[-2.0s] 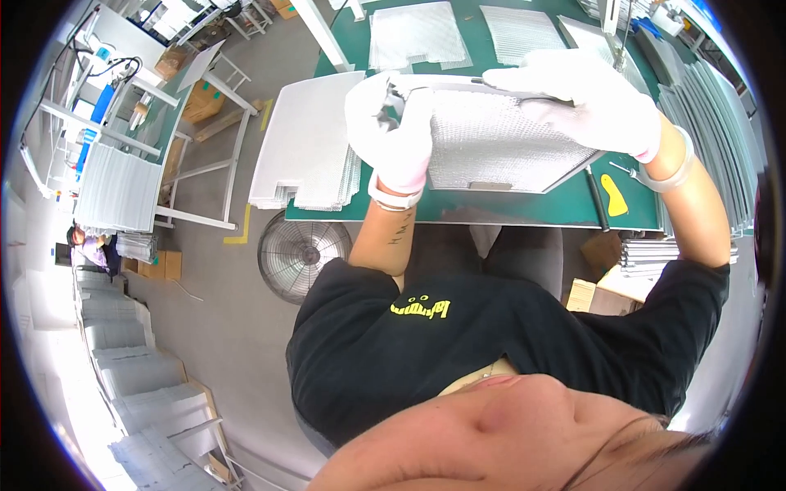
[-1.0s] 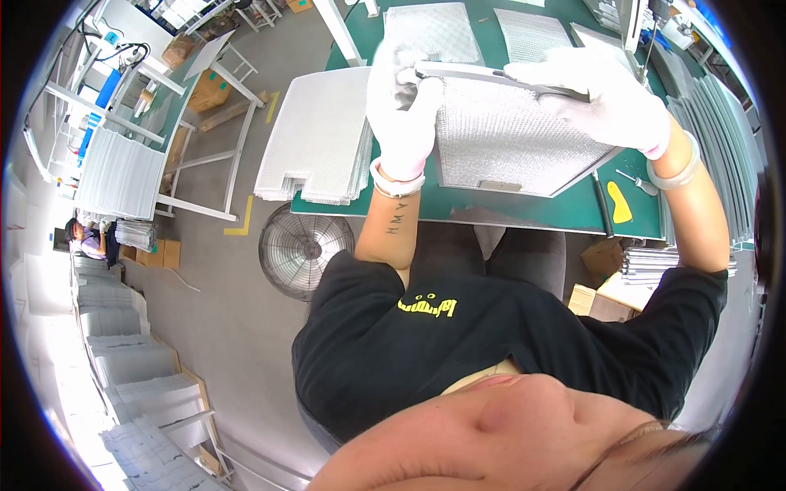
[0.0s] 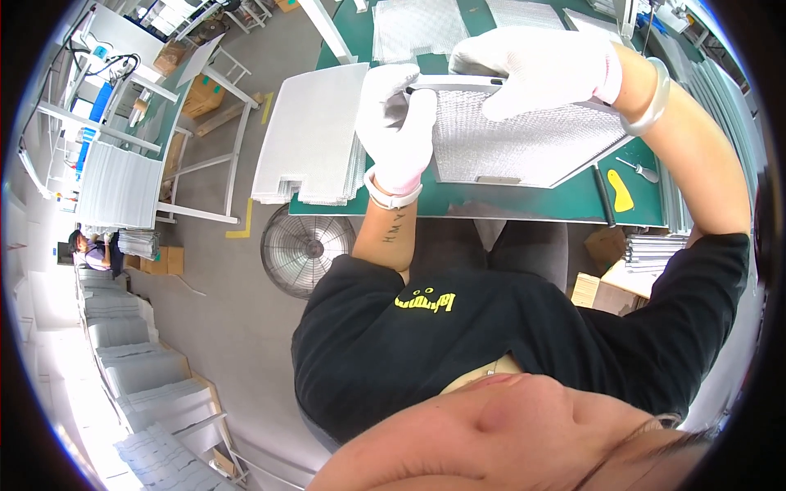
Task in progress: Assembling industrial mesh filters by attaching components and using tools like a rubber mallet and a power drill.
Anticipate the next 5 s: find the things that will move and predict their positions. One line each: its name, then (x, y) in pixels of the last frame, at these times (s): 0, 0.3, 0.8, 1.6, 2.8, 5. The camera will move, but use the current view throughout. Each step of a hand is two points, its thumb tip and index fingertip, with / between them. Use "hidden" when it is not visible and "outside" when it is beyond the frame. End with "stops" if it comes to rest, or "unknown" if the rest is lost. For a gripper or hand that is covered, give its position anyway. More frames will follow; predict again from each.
framed metal mesh filter: (510, 135) (504, 137) (517, 90) (477, 94) stops
rubber mallet with black grip: (602, 188) (602, 188) (591, 164) (682, 151) (674, 149) (590, 169)
left hand: (423, 94)/(407, 71) (422, 90)/(410, 72) (472, 49)/(475, 2) (572, 118)/(562, 100) (570, 115)/(567, 92) (584, 103)/(574, 106)
right hand: (487, 104)/(462, 66) (519, 103)/(490, 66) (598, 186)/(603, 166) (679, 194)/(686, 148) (664, 189)/(676, 153) unknown

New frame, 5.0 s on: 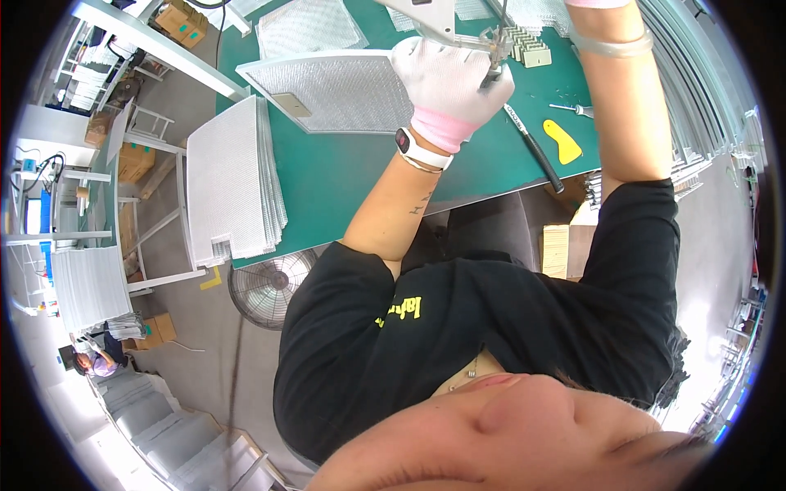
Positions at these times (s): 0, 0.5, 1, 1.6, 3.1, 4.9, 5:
framed metal mesh filter: (362, 92) (356, 96) (350, 113) (374, 172) (500, 253) (476, 237) (473, 236)
power drill with grey feeder attachment: (473, 18) (462, 12) (453, 50) (496, 20) (522, 136) (606, 7) outside
left hand: (494, 67)/(482, 74) (500, 84)/(486, 75) (506, 94)/(488, 79) (438, 251)/(432, 243) (474, 236)/(477, 218) (456, 199)/(445, 161) (465, 202)/(453, 144)

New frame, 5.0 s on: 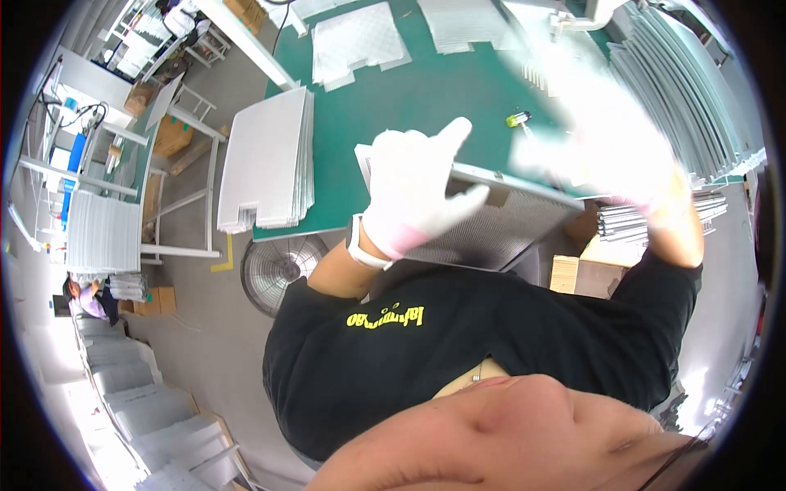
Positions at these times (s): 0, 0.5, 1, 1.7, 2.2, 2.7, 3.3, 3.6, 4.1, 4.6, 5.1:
framed metal mesh filter: (485, 218) (723, 116) (726, 104) hidden hidden hidden hidden hidden hidden hidden hidden
notched metal mesh sheet: (262, 157) (269, 147) (267, 147) (353, 132) (422, 145) (417, 135) (417, 135) (417, 135) (417, 135) hidden hidden
notched metal mesh sheet: hidden hidden hidden hidden hidden hidden (369, 54) (386, 97) (418, 125) (419, 135) (419, 137)
left hand: (482, 190)/(477, 133) (302, 199)/(261, 186) (238, 182)/(223, 178) (368, 201)/(343, 176) (214, 408)/(200, 381) (192, 293)/(175, 284) (296, 274)/(242, 242) (305, 150)/(302, 136) (389, 167)/(361, 146) stops

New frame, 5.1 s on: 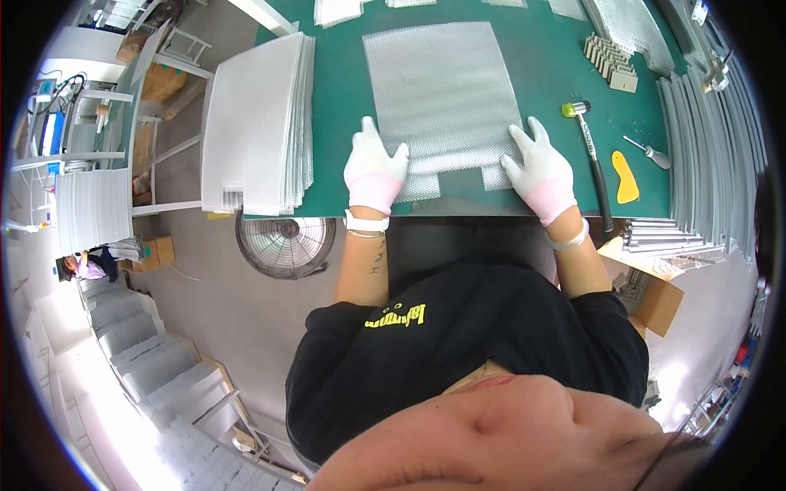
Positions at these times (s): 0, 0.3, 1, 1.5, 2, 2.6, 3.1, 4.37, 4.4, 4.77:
notched metal mesh sheet: hidden outside outside outside (454, 71) (442, 96) (445, 109) (451, 110) stops
left hand: (401, 146)/(365, 115) (408, 140)/(397, 115) (387, 168)/(365, 143) (440, 73)/(449, 55) (408, 117)/(390, 82) (401, 157)/(344, 119) (423, 157)/(388, 119) (429, 162)/(406, 121) (431, 164)/(404, 122) (433, 166)/(395, 125)
right hand: (510, 156)/(519, 125) (504, 22)/(518, 26) outside outside (555, 129)/(578, 74) (531, 145)/(563, 97) (513, 147)/(529, 105) outside outside outside

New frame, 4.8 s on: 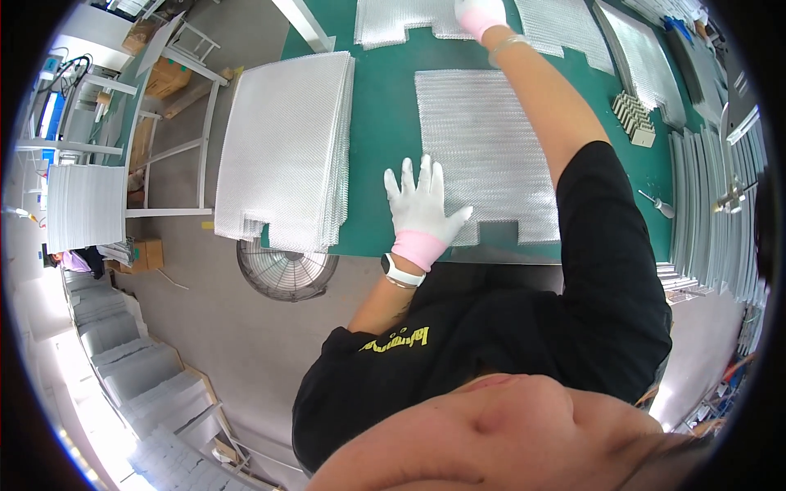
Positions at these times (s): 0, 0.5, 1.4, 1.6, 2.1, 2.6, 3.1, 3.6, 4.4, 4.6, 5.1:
notched metal mesh sheet: (415, 15) (502, 101) (496, 165) (496, 166) (507, 161) stops
notched metal mesh sheet: hidden hidden hidden hidden hidden (630, 66) (521, 50) (525, 37) (513, 21) (523, 34) (485, 17)
notched metal mesh sheet: hidden hidden hidden hidden hidden hidden (620, 75) (602, 67) (604, 59) (632, 63) (624, 63)
left hand: (461, 207)/(426, 164) (425, 181)/(409, 157) (449, 201)/(417, 161) (449, 201)/(419, 161) (444, 196)/(433, 163) (453, 199)/(422, 153) (565, 132)/(561, 110) (561, 72)/(544, 61) (539, 61)/(528, 51) (531, 63)/(518, 49) (448, 71)/(443, 51)
right hand: (456, 3)/outside (601, 67)/(595, 36) (538, 195)/(543, 172) (539, 196)/(544, 173) (620, 76)/(637, 71) (637, 53)/(647, 47) (595, 106)/(636, 88) (581, 105)/(599, 85) (632, 80)/(639, 67) (675, 79)/(676, 64) (668, 89)/(673, 88)

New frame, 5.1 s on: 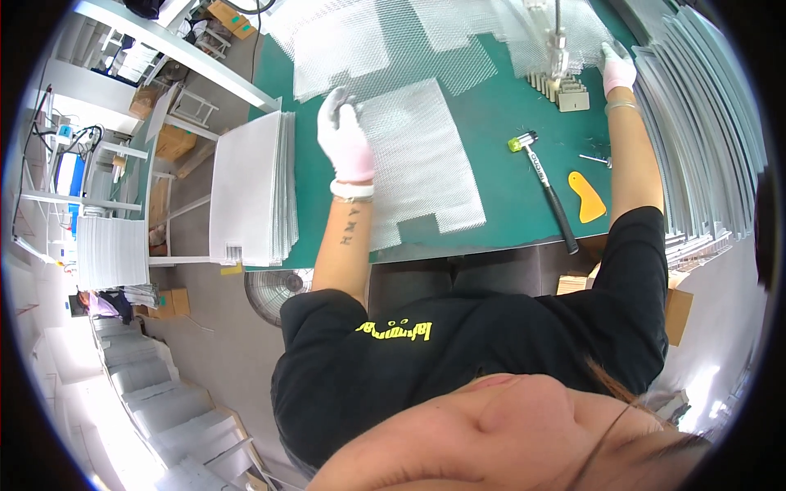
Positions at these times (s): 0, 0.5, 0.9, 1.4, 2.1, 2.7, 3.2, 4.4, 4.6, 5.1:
notched metal mesh sheet: (387, 43) (357, 136) (404, 157) (407, 167) (406, 164) (409, 191) stops
notched metal mesh sheet: (559, 34) (562, 41) (573, 59) (573, 59) (573, 59) (573, 59) (573, 59) hidden hidden hidden
grey-green plastic latch: (574, 102) (574, 102) (574, 102) (574, 102) (574, 102) (576, 96) (439, 293) (436, 269) (434, 265) (439, 261)
left hand: (350, 103)/(345, 87) (303, 198)/(301, 179) (376, 215)/(354, 190) (385, 210)/(365, 187) (382, 207)/(363, 176) (392, 247)/(373, 214) (407, 261)/(419, 258) (428, 264)/(437, 269) (424, 262)/(436, 260) (441, 235)/(447, 200)
right hand: (610, 42)/(619, 41) (591, 67)/(596, 62) (473, 203)/(490, 144) (468, 195)/(478, 153) (480, 184)/(484, 156) (581, 102)/(578, 88) (451, 292)/(449, 283) (466, 247)/(460, 255) (465, 248)/(460, 253) (447, 256)/(434, 258)

